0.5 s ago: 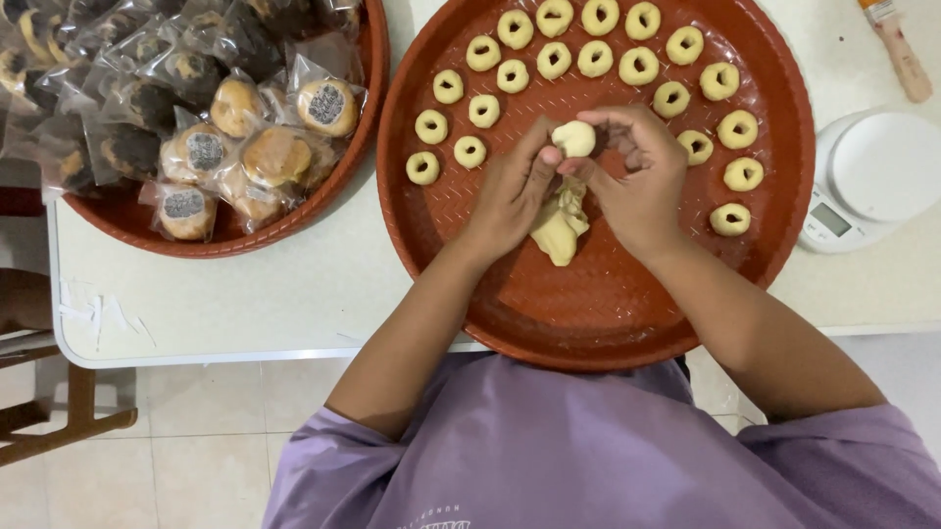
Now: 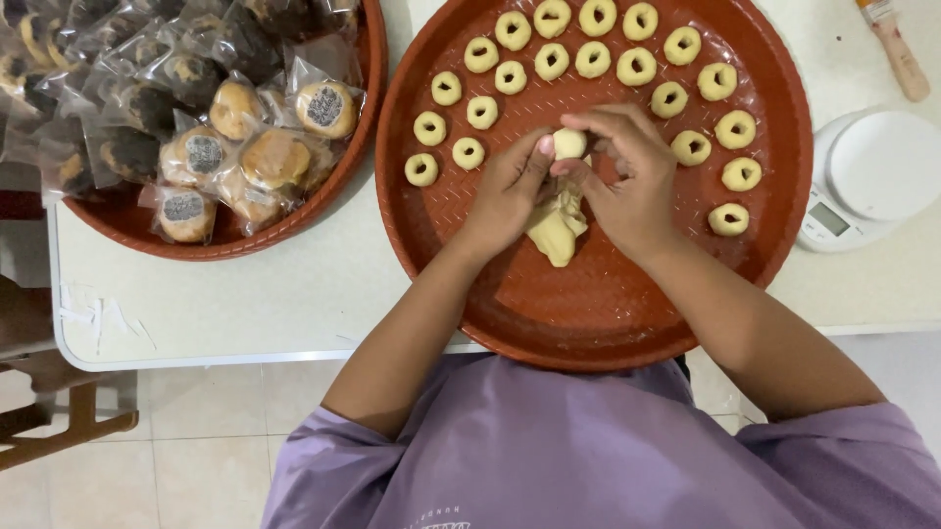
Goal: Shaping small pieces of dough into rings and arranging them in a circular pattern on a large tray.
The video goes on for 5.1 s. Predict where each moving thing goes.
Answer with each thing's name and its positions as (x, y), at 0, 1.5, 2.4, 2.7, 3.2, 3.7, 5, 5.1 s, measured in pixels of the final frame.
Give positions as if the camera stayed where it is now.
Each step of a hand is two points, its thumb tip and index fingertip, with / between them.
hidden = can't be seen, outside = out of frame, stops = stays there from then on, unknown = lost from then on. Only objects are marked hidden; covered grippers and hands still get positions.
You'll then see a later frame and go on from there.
small piece of pale dough: (569, 143) (570, 136) (558, 140) (556, 132) (562, 135) (561, 138) (537, 148) (537, 147)
left hand: (545, 138)/(563, 171) (549, 137)/(560, 136) (562, 152)/(555, 152) (555, 141)/(554, 140) (559, 143)/(557, 134) (562, 150)/(556, 140) (544, 152)/(553, 148) (543, 151)/(552, 147)
right hand: (552, 158)/(569, 114) (555, 146)/(570, 108) (564, 145)/(548, 112) (572, 133)/(563, 110) (569, 134)/(568, 115) (570, 133)/(568, 113) (582, 122)/(576, 105) (581, 124)/(576, 105)

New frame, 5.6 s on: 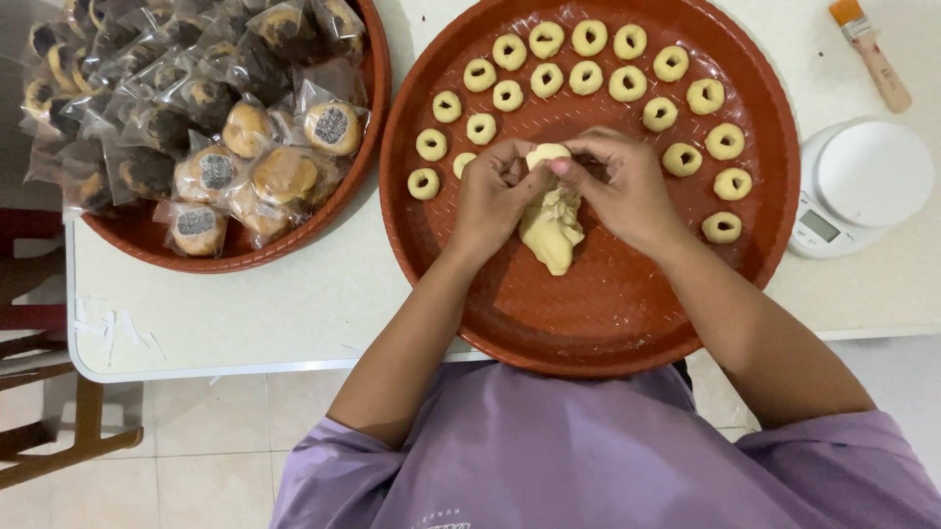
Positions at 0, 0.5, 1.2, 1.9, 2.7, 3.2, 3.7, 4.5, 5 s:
small piece of pale dough: (547, 157) (558, 155) (556, 164) (562, 179) (559, 178) (549, 159) (556, 159) (553, 160) (549, 167)
left hand: (552, 164)/(551, 157) (572, 168)/(574, 165) (555, 154)/(565, 162) (544, 165)/(548, 181) (549, 151)/(559, 179) (527, 139)/(536, 175) (534, 141)/(544, 176) (534, 144)/(540, 172) (529, 142)/(551, 176)
right hand: (553, 161)/(550, 151) (560, 153)/(553, 161) (585, 154)/(562, 162) (587, 155)/(575, 184) (576, 146)/(576, 184) (568, 150)/(559, 130) (553, 170)/(555, 132) (563, 152)/(557, 133) (532, 192)/(551, 128)

